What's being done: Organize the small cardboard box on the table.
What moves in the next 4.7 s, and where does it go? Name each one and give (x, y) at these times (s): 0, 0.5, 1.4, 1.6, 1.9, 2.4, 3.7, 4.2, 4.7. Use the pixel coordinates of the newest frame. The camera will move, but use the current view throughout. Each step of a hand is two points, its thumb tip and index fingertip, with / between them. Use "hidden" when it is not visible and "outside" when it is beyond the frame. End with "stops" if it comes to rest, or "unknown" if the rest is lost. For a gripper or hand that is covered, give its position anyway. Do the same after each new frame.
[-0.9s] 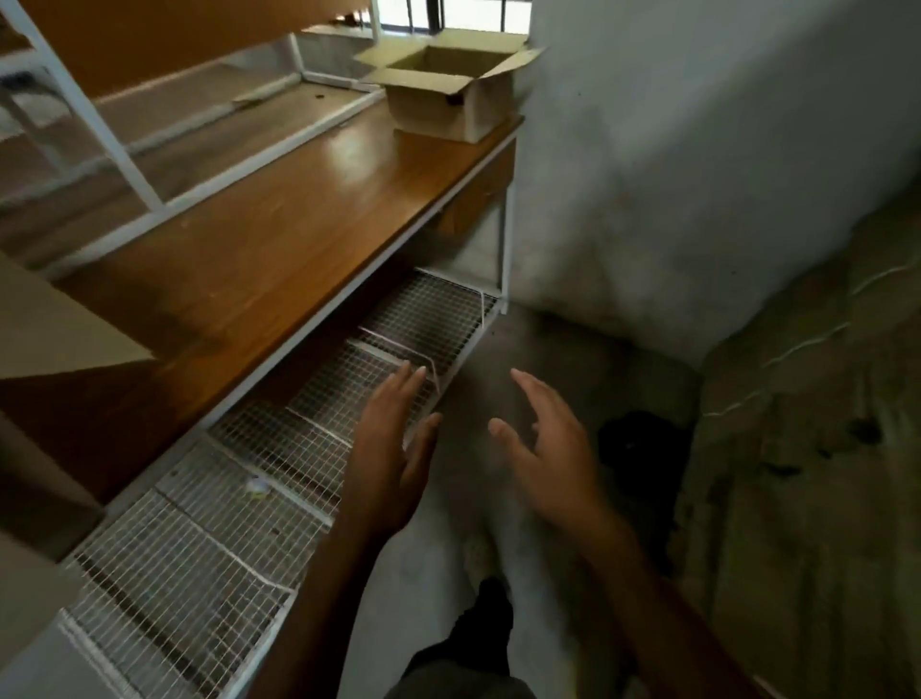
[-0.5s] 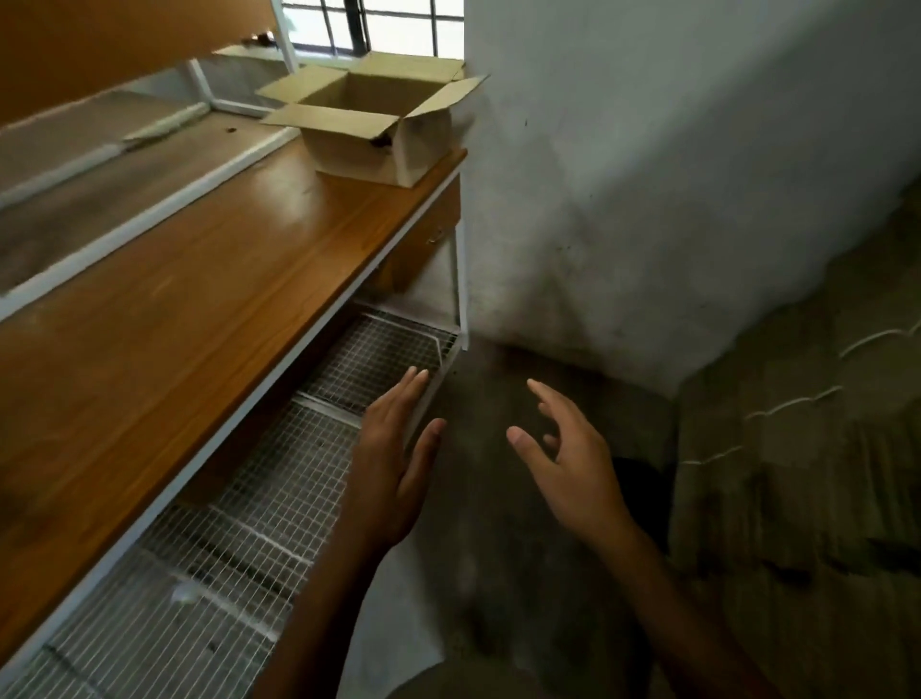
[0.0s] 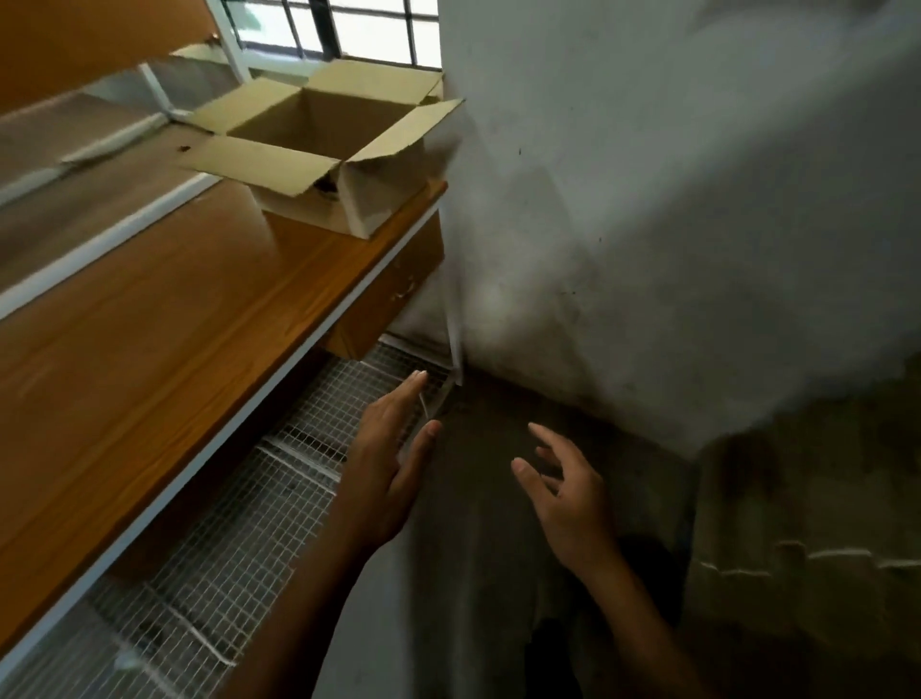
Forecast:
small open cardboard box: (334, 151) (334, 151) (338, 161) (343, 171) (339, 169) (294, 201) hidden hidden hidden
left hand: (433, 425)/(425, 372) (440, 296)/(418, 287) (335, 165)/(319, 148) (335, 179)/(282, 152) (331, 168)/(292, 216) (313, 222)/(277, 237) unknown
right hand: (515, 461)/(528, 423) (484, 249)/(479, 223) (375, 88)/(371, 92) (392, 121)/(393, 113) (392, 125)/(391, 107) (364, 148)/(383, 160) unknown

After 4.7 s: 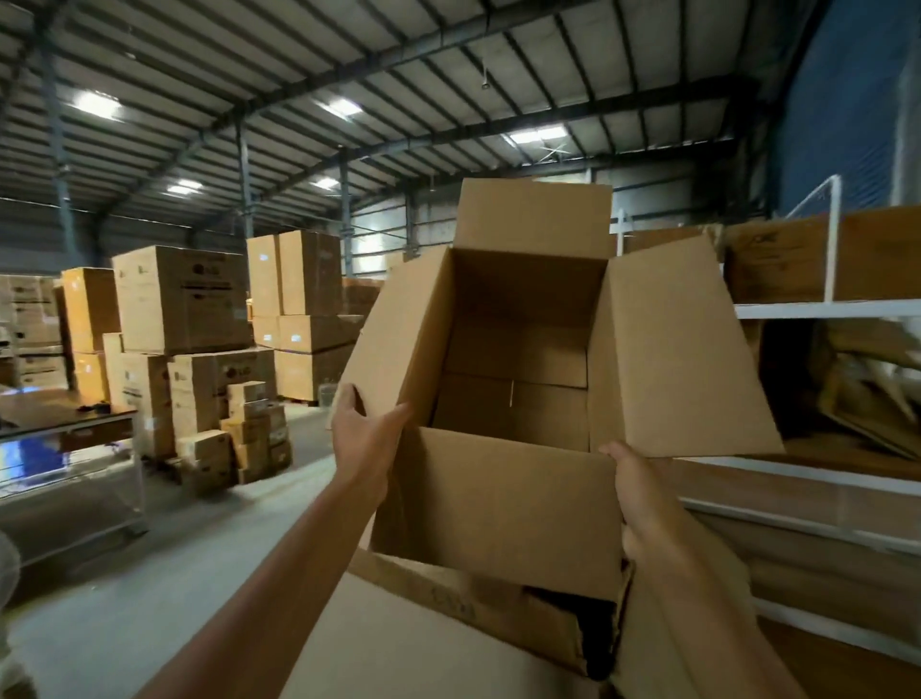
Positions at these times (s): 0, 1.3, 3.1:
small open cardboard box: (518, 386) (476, 457) (498, 489)
left hand: (411, 404)/(359, 377) (425, 453)/(410, 413) (486, 585)/(483, 600)
right hand: (597, 442)/(584, 462) (554, 493)/(564, 504) (480, 517)/(491, 535)

